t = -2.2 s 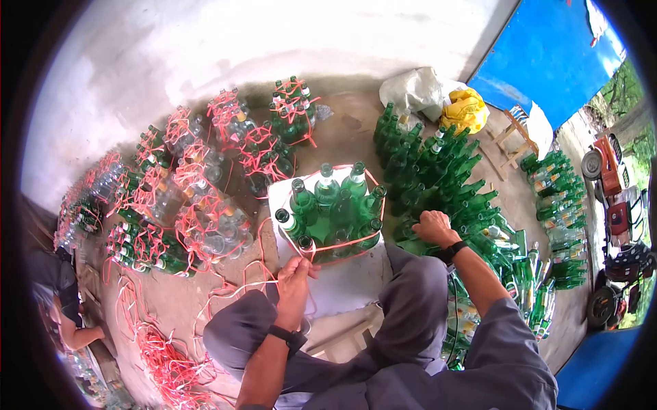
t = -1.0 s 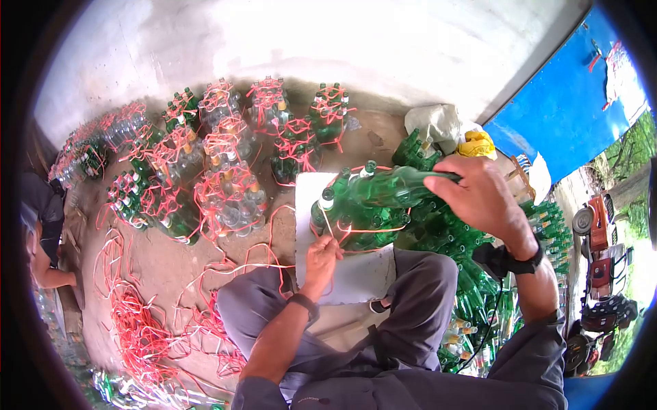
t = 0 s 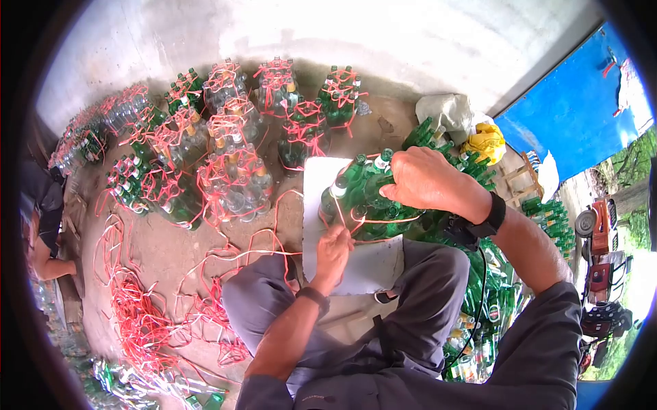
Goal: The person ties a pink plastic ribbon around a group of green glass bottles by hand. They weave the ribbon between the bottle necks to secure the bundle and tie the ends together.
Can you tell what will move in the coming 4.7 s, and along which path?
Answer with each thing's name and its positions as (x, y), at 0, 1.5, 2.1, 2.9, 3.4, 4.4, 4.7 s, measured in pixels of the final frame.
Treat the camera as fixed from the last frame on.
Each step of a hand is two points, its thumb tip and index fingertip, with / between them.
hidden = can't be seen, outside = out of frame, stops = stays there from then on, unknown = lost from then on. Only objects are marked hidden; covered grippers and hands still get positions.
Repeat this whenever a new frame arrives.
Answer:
green glass bottle: (382, 193) (373, 190) (356, 194) hidden hidden hidden hidden
pink plastic ribbon: (359, 222) (359, 222) (357, 222) (362, 223) (368, 225) (376, 221) (375, 221)
left hand: (346, 230)/(350, 239) (346, 230)/(351, 240) (348, 230)/(353, 239) (351, 232)/(357, 243) (357, 234)/(368, 236) (368, 216)/(372, 208) (368, 216)/(370, 210)
right hand: (386, 189)/(411, 184) (378, 181)/(394, 172) (360, 192)/(372, 188) (366, 182)/(377, 171) (350, 232)/(356, 239) (369, 227)/(361, 227) (371, 228)/(370, 231)

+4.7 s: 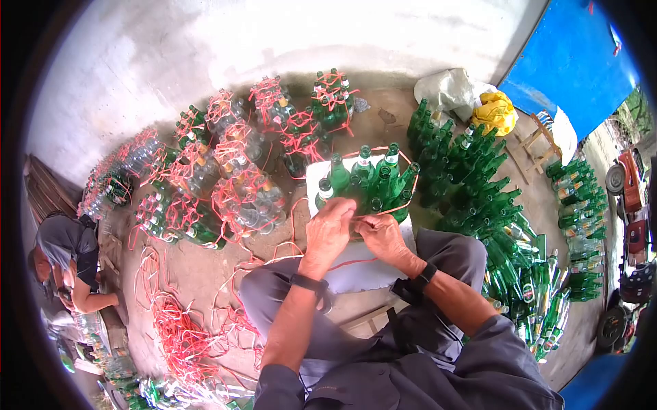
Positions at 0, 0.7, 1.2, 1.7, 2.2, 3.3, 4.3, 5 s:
pink plastic ribbon: (360, 216) (366, 211) (368, 215) (375, 214) (388, 210) (387, 209) (385, 212) (392, 209)
left hand: (349, 213)/(351, 206) (351, 211)/(350, 207) (352, 209)/(352, 207) (355, 212)/(355, 202) (382, 211)/(384, 199) (385, 210)/(388, 196) (402, 204)/(398, 189) (401, 202)/(389, 186)
right hand: (358, 223)/(359, 226) (380, 194)/(388, 197) (388, 212)/(393, 213) (388, 209)/(395, 214) (388, 212)/(394, 219) (385, 214)/(382, 221) (359, 226)/(359, 226) (380, 211)/(376, 231)

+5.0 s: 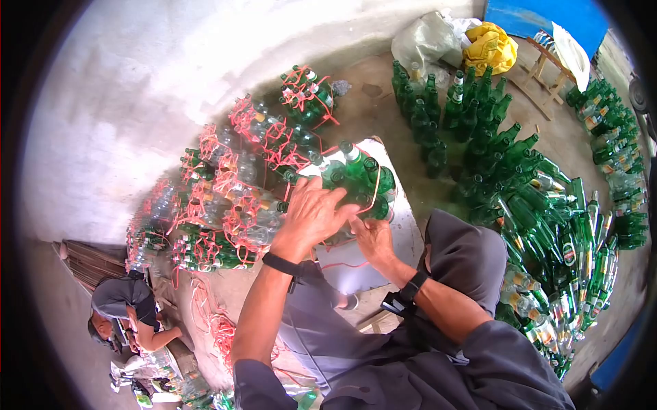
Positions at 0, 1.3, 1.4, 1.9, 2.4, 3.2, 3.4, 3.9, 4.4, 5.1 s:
pink plastic ribbon: (359, 213) (344, 214) (345, 215) (349, 218) (348, 218) (350, 220) (345, 222) (343, 211) (358, 204) (368, 190)
left hand: (356, 210)/(343, 194) (302, 186)/(307, 183) (301, 190)/(307, 182) (348, 223)/(331, 199) (345, 226)/(330, 201) (341, 227)/(326, 203) (341, 227)/(324, 203) (341, 226)/(326, 203) (343, 227)/(328, 203) (355, 207)/(355, 168)
right hand: (352, 216)/(357, 234) (355, 218)/(356, 227) (362, 216)/(362, 226) (364, 222)/(368, 234) (371, 228)/(380, 233) (374, 231)/(386, 231) (369, 227)/(386, 229) (359, 191)/(372, 191) (378, 189)/(382, 189) (372, 191)/(379, 192)

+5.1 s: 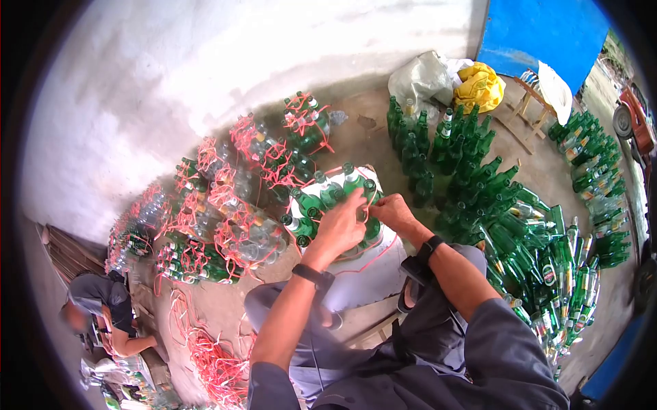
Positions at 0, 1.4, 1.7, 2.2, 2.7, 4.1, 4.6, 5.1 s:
left hand: (353, 222)/(356, 188) (341, 209)/(343, 199) (338, 207)/(341, 200) (331, 200)/(333, 196) (330, 188)/(334, 182) (363, 221)/(359, 204) stops
right hand: (367, 211)/(373, 213) (360, 211)/(367, 220) (364, 206)/(367, 216) (364, 207)/(365, 216) (365, 208)/(365, 215) (378, 209)/(385, 213) (381, 208)/(387, 210) (376, 190)/(379, 190)

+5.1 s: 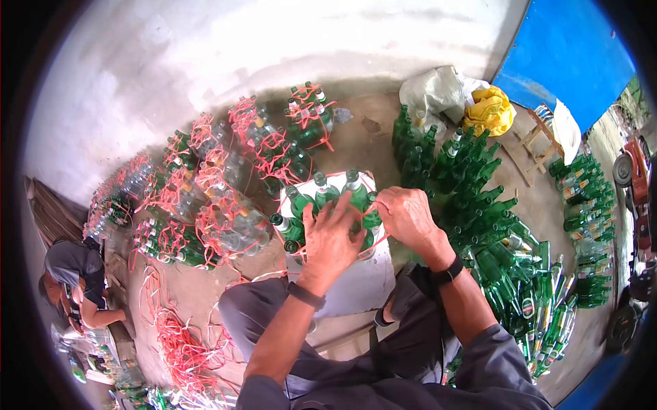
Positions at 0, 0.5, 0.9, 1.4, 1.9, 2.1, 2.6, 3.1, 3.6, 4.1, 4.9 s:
pink plastic ribbon: (366, 211) (364, 206) (360, 214) (334, 232) (339, 233) (337, 234) (328, 233) (330, 234) (331, 235) (357, 237) (357, 233)
left hand: (359, 234)/(357, 219) (360, 234)/(356, 217) (347, 248)/(342, 219) (325, 268)/(293, 253) (318, 265)/(312, 261) (315, 264)/(310, 258) (291, 241)/(284, 233) (283, 236)/(289, 227) (282, 250)/(282, 247) (355, 252)/(352, 228) (355, 241)/(364, 217)
right hand: (380, 206)/(384, 206) (371, 188)/(372, 187) (374, 191)/(375, 199) (377, 199)/(377, 205) (385, 208)/(380, 199) (380, 202)/(381, 210) (370, 228)/(379, 244) (363, 235)/(370, 251) (362, 239)/(365, 244) (367, 243)/(373, 244) (361, 231)/(364, 236)

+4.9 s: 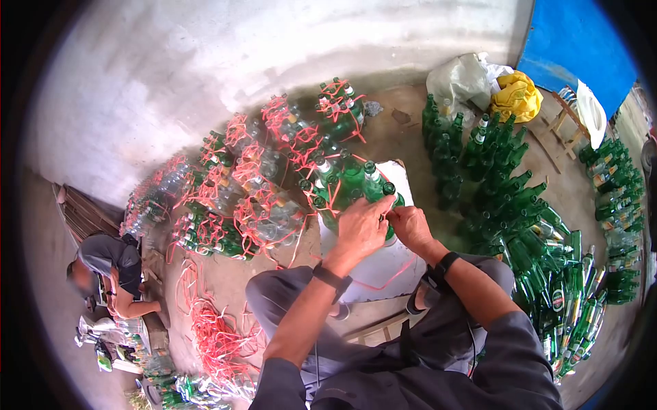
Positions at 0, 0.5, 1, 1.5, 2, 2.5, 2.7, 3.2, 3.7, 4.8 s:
pink plastic ribbon: (385, 215) (387, 211) (383, 210) (373, 212) (368, 207) (369, 202) (369, 201) (374, 207) (389, 207) (383, 196)
left hand: (383, 222)/(390, 199) (386, 223)/(393, 198) (381, 224)/(377, 200) (356, 211)/(357, 205) (346, 198)/(351, 192) (348, 184)/(353, 183) (349, 181)/(354, 183) (347, 187)/(354, 177) (383, 223)/(383, 204) (382, 221)/(378, 204)
right hand: (389, 214)/(393, 219) (387, 211)/(392, 217) (381, 209)/(390, 215) (385, 209)/(390, 215) (388, 213)/(392, 216) (389, 212)/(390, 216) (389, 211)/(390, 216) (394, 215)/(398, 221) (398, 213)/(406, 219) (387, 178)/(394, 177)

